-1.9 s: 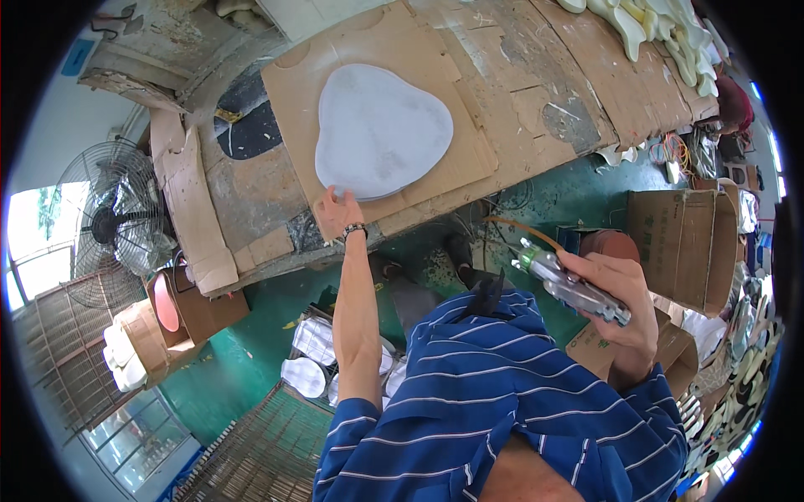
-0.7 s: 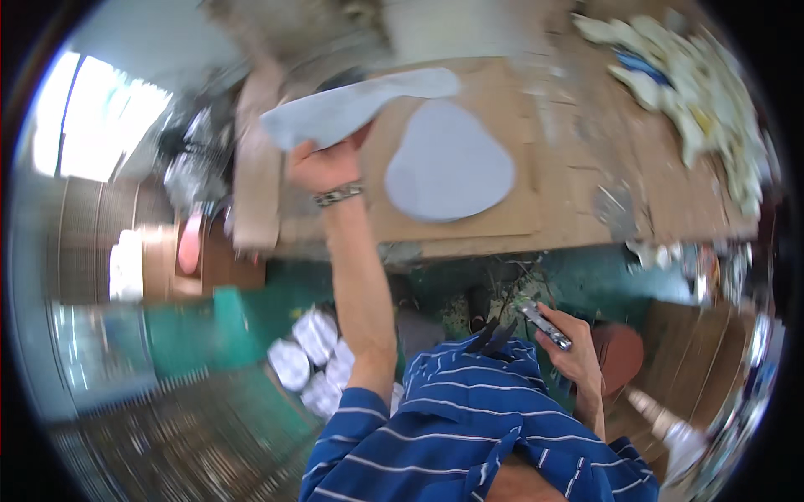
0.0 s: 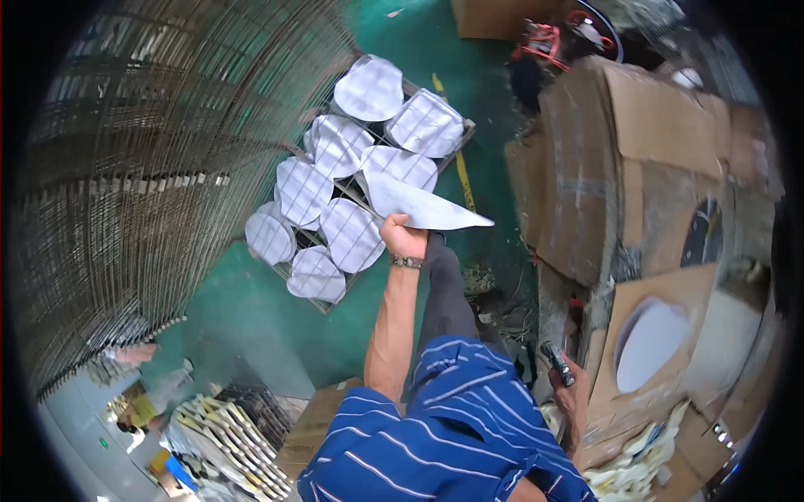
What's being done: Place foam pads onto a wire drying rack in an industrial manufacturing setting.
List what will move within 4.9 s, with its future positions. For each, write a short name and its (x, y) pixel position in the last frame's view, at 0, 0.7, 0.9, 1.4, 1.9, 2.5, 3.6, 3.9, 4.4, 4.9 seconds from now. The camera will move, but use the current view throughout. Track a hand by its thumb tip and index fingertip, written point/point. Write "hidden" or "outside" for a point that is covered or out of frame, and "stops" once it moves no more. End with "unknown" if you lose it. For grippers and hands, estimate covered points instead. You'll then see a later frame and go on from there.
metal spray gun: (557, 364) (510, 293) (524, 315) (596, 456) (589, 486) (589, 484) (611, 479) (585, 493) (605, 487) (599, 487)
white saddle-shaped foam pad: (421, 205) (337, 143) stops
left hand: (403, 217)/(405, 193) (360, 179)/(359, 185) (422, 214)/(415, 204) (436, 258)/(436, 256) (461, 280)/(456, 268) (471, 283)/(464, 274) (470, 276)/(468, 270) (483, 276)/(477, 265) (496, 274)/(493, 266) (480, 281)/(476, 272)
right hand: (555, 374)/(561, 353) (505, 300)/(511, 291) (519, 321)/(524, 307) (587, 457)/(607, 451) (581, 487)/(603, 482) (577, 488)/(602, 481) (605, 479)/(621, 478) (579, 492)/(596, 488) (594, 488)/(617, 484) (593, 486)/(614, 482)

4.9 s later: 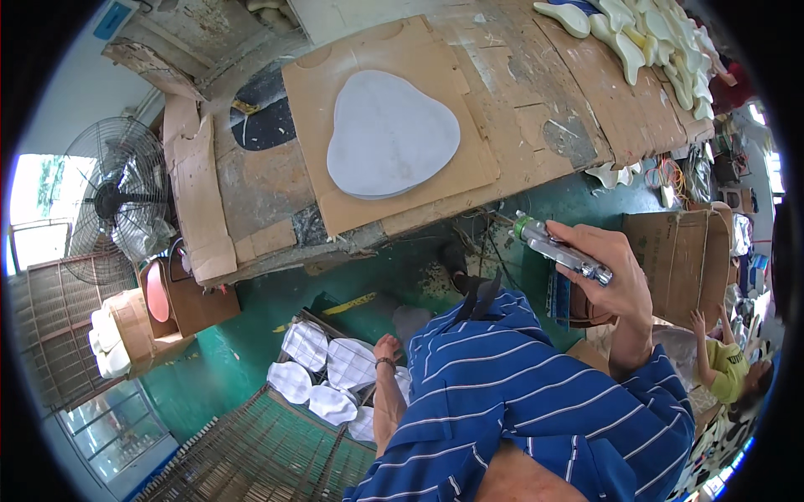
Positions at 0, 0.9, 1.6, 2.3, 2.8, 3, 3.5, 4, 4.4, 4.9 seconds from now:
metal spray gun: (562, 252) (585, 237) (579, 229) (561, 229) (519, 238) (485, 256) (367, 377) (354, 391) (360, 386) (435, 319)
white saddle-shaped foam pad: (389, 134) (389, 134) (390, 136) (385, 134) (236, 137) (242, 278) (357, 416) (360, 439) (366, 428) (366, 428)
left hand: (391, 334)/(390, 332) (348, 198)/(343, 193) (356, 196)/(342, 187) (365, 178)/(362, 179) (231, 168)/(213, 140) (246, 305)/(225, 285) (364, 429)/(355, 424) (371, 449)/(367, 448) (388, 386)/(387, 389) (398, 359)/(393, 355)
right hand: (563, 259)/(554, 214) (590, 266)/(580, 214) (584, 253)/(577, 197) (566, 250)/(555, 202) (525, 256)/(509, 224) (495, 273)/(471, 249) (375, 383)/(357, 371) (358, 397)/(352, 385) (365, 390)/(355, 380) (450, 335)/(423, 309)

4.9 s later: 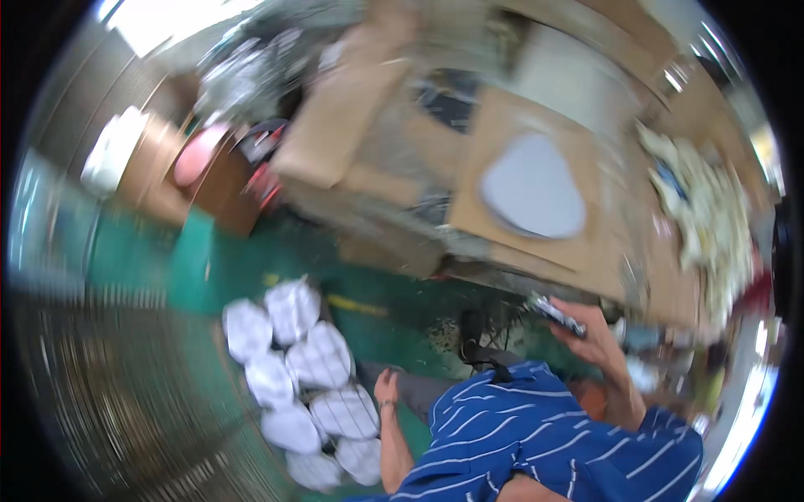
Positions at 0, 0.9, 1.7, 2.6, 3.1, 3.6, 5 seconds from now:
metal spray gun: (557, 315) (656, 283) (651, 301) (657, 257) (665, 268) (663, 290) (647, 298)
white saddle-shaped foam pad: (533, 186) (533, 186) (533, 186) (533, 186) (533, 186) (533, 186) (556, 167)
left hand: (396, 374)/(389, 369) (408, 323)/(401, 318) (409, 345)/(404, 343) (399, 369)/(401, 366) (418, 338)/(412, 334) (442, 291)/(438, 283) (525, 152)/(527, 144)
right hand: (559, 334)/(554, 302) (653, 294)/(662, 265) (648, 314)/(654, 282) (653, 268)/(660, 241) (661, 278)/(667, 252) (667, 303)/(666, 267) (644, 303)/(643, 285)

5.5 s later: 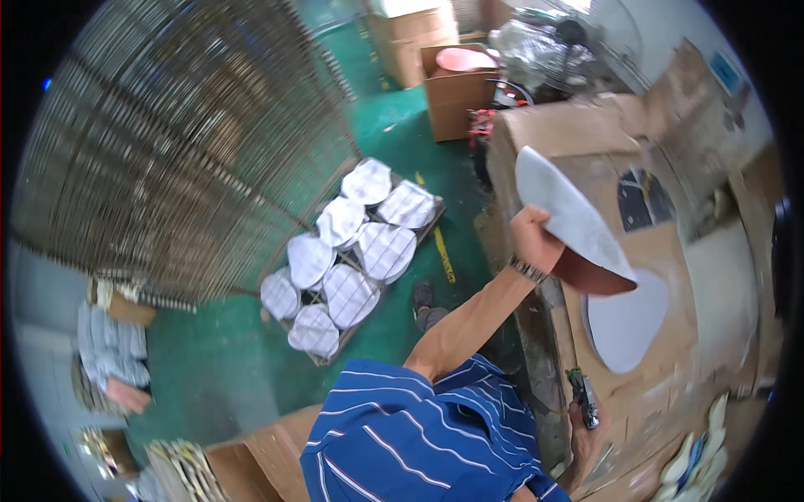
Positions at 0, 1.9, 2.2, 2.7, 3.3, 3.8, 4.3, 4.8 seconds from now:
metal spray gun: (584, 397) (458, 315) (585, 414) (608, 441) (616, 443) (606, 430) (638, 423) (624, 448)
white saddle-shaped foam pad: (575, 223) (280, 294) (280, 294) hidden hidden hidden hidden hidden
left hand: (545, 213)/(556, 195) (400, 300)/(402, 292) (389, 316)/(390, 310) (425, 302)/(423, 297) (453, 287)/(451, 282) (453, 291)/(451, 286) (447, 293)/(446, 289) (460, 295)/(457, 290)
right hand: (577, 407)/(586, 386) (447, 323)/(455, 302) (571, 417)/(600, 404) (593, 448)/(622, 432) (598, 452)/(632, 436) (590, 449)/(624, 419) (625, 430)/(654, 417) (611, 452)/(641, 440)

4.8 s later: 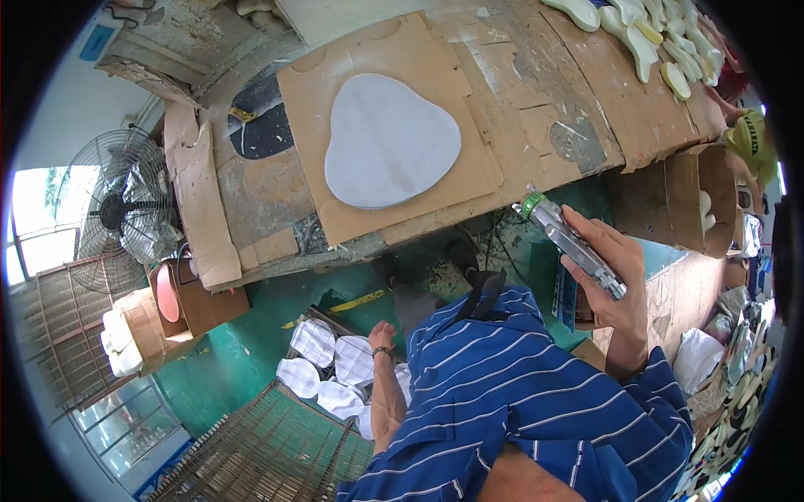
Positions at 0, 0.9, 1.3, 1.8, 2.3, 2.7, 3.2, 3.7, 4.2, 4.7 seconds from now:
metal spray gun: (573, 245) (568, 284) (555, 278) (570, 269) (560, 258) (572, 275) (566, 287) (564, 281) (504, 263) (418, 314)
white saddle-shaped foam pad: (389, 141) (389, 141) (389, 141) (389, 141) (390, 141) (389, 140) (387, 138) (373, 95) (202, 219) (331, 413)
left hand: (388, 322)/(384, 320) (383, 313)/(381, 308) (351, 235)/(344, 229) (355, 198)/(340, 193) (355, 200)/(342, 193) (352, 191)/(349, 192) (369, 193)/(358, 190) (332, 113)/(330, 97) (205, 245)/(178, 225) (337, 409)/(330, 408)
right hand: (572, 264)/(568, 211) (583, 300)/(564, 255) (556, 303)/(555, 254) (574, 291)/(568, 240) (569, 279)/(561, 222) (570, 294)/(573, 239) (566, 301)/(574, 251) (556, 301)/(566, 255) (512, 280)/(500, 251) (429, 320)/(406, 309)

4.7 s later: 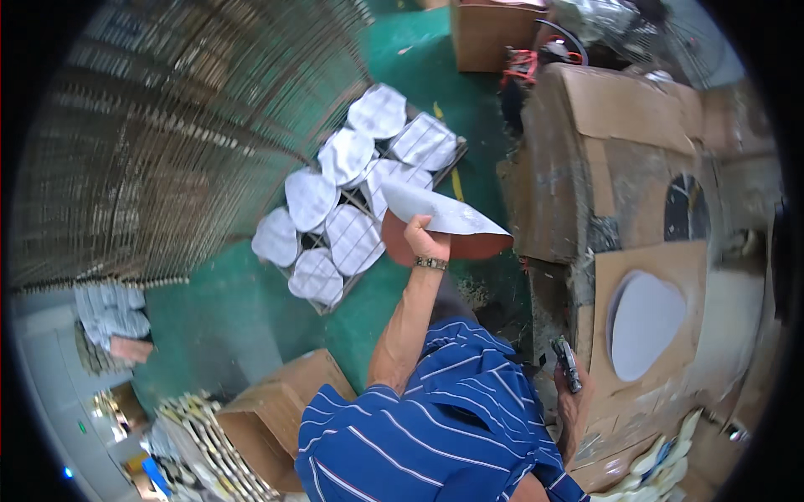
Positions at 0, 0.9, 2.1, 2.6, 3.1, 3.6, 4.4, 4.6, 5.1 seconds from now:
metal spray gun: (567, 364) (469, 237) (561, 300) (596, 327) (637, 236) (624, 231) (627, 228) stops
white saddle-shaped foam pad: (442, 220) (269, 250) hidden hidden hidden hidden hidden hidden hidden
left hand: (429, 217)/(423, 199) (272, 271)/(268, 268) (416, 207)/(414, 203) (538, 207)/(536, 200) (590, 87)/(591, 81) (593, 60)/(591, 53) (590, 55)/(603, 52) (595, 54)/(607, 55) (613, 57)/(608, 54)
right hand: (560, 374)/(570, 352) (466, 245)/(473, 242) (552, 310)/(567, 294) (589, 333)/(602, 329) (632, 236)/(642, 237) (621, 226)/(624, 234) (623, 221)/(625, 231) stops

